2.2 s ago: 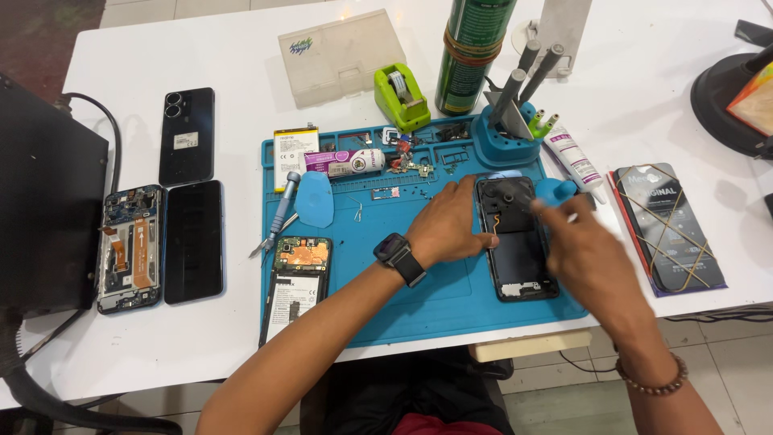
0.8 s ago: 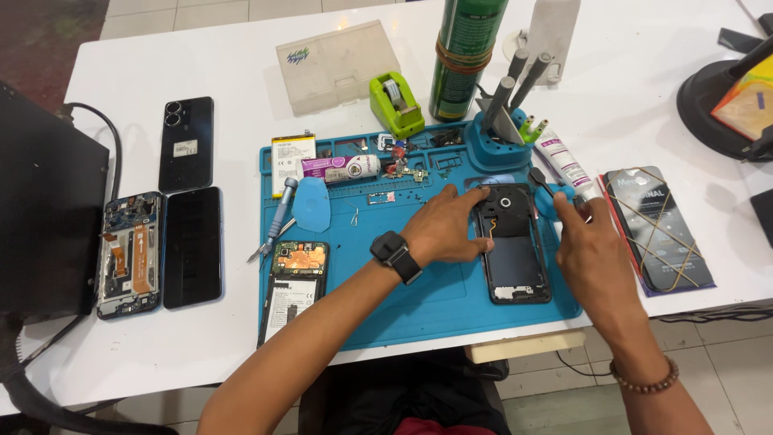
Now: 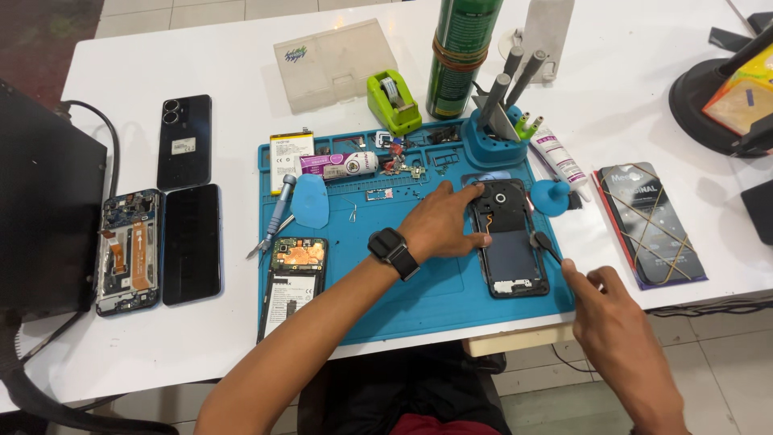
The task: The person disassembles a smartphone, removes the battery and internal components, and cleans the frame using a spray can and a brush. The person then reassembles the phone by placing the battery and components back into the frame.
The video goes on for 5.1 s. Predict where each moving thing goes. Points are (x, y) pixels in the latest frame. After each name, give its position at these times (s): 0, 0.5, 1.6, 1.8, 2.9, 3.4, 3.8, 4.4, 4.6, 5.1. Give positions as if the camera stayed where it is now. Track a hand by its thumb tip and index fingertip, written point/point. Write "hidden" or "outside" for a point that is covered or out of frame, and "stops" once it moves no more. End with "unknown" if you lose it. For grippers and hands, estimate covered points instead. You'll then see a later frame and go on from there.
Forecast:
black-handled cleaning brush: (560, 261) (567, 225) (551, 246) stops
left hand: (487, 246)/(479, 188) (486, 237)/(473, 184) (315, 318)/(253, 283) (315, 319)/(248, 278) (323, 316)/(255, 282) (325, 318)/(256, 283) (317, 308)/(257, 285) (321, 314)/(251, 289) (320, 314)/(252, 288) (304, 309)/(257, 279)
right hand: (580, 303)/(567, 264) (564, 235)/(567, 216) (380, 260)/(384, 253) (371, 248)/(381, 241) (390, 200)/(402, 199) (446, 162)/(437, 148) (380, 272)/(369, 258) (347, 277)/(331, 244) (342, 273)/(335, 232) (403, 215)/(402, 179)

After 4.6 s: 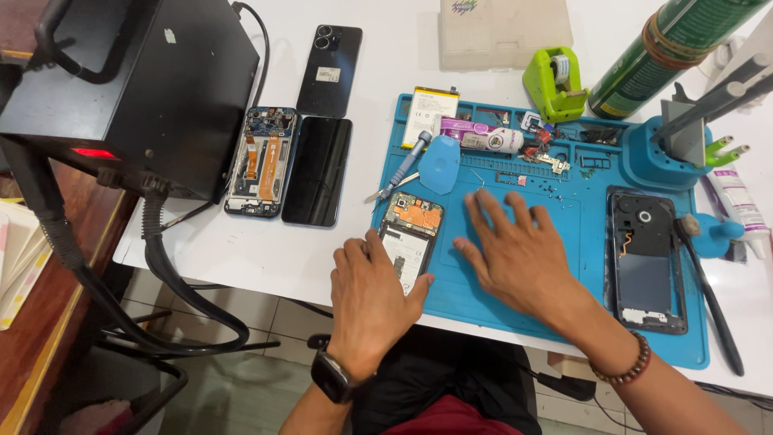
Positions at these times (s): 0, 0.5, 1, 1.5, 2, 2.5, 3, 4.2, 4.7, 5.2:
opened phone with white battery and copper shield: (406, 250) (398, 250) (393, 237) (395, 233) (383, 232) (419, 236) (433, 241) (443, 240) (510, 240) (515, 225)
left hand: (428, 282)/(370, 234) (426, 273)/(380, 228) (424, 258)/(378, 210) (429, 254)/(380, 202) (418, 252)/(372, 205) (451, 258)/(399, 197) (464, 265)/(418, 210) (475, 267)/(433, 216) (543, 273)/(494, 204) (518, 245)/(497, 187)
right hand: (461, 248)/(464, 204) (560, 209)/(571, 170) (620, 221)/(631, 190) (465, 270)/(472, 208) (439, 255)/(442, 197) (507, 306)/(512, 241) (542, 301)/(559, 234) (539, 348)/(533, 278) (555, 244)/(554, 218) (538, 231)/(527, 223)

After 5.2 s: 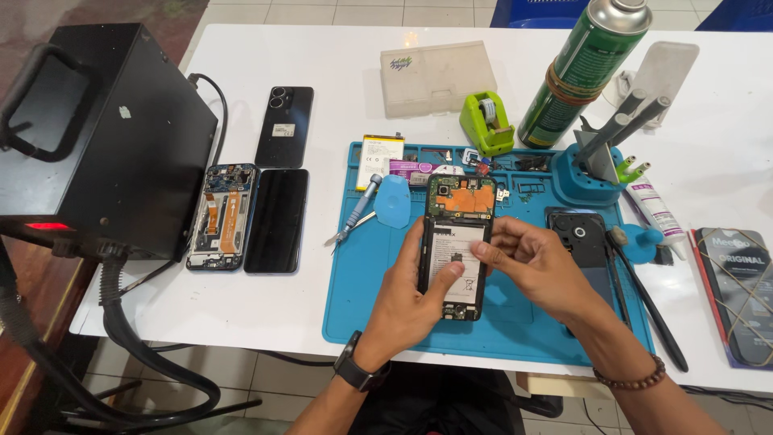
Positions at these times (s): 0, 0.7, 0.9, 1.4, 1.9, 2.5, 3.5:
opened phone with white battery and copper shield: (457, 248) (455, 254) (455, 247) (450, 215) (404, 190) (329, 157) (338, 171)
left hand: (458, 266)/(436, 215) (444, 241)/(448, 234) (452, 241)/(455, 228) (432, 200)/(449, 193) (396, 191)/(400, 171) (315, 159)/(316, 147) (323, 162)/(326, 164)
right hand: (478, 251)/(470, 245) (476, 252)/(465, 244) (477, 244)/(470, 239) (646, 156)/(641, 149) (529, 158)/(529, 149) (444, 177)/(436, 151) (391, 223)/(393, 213)

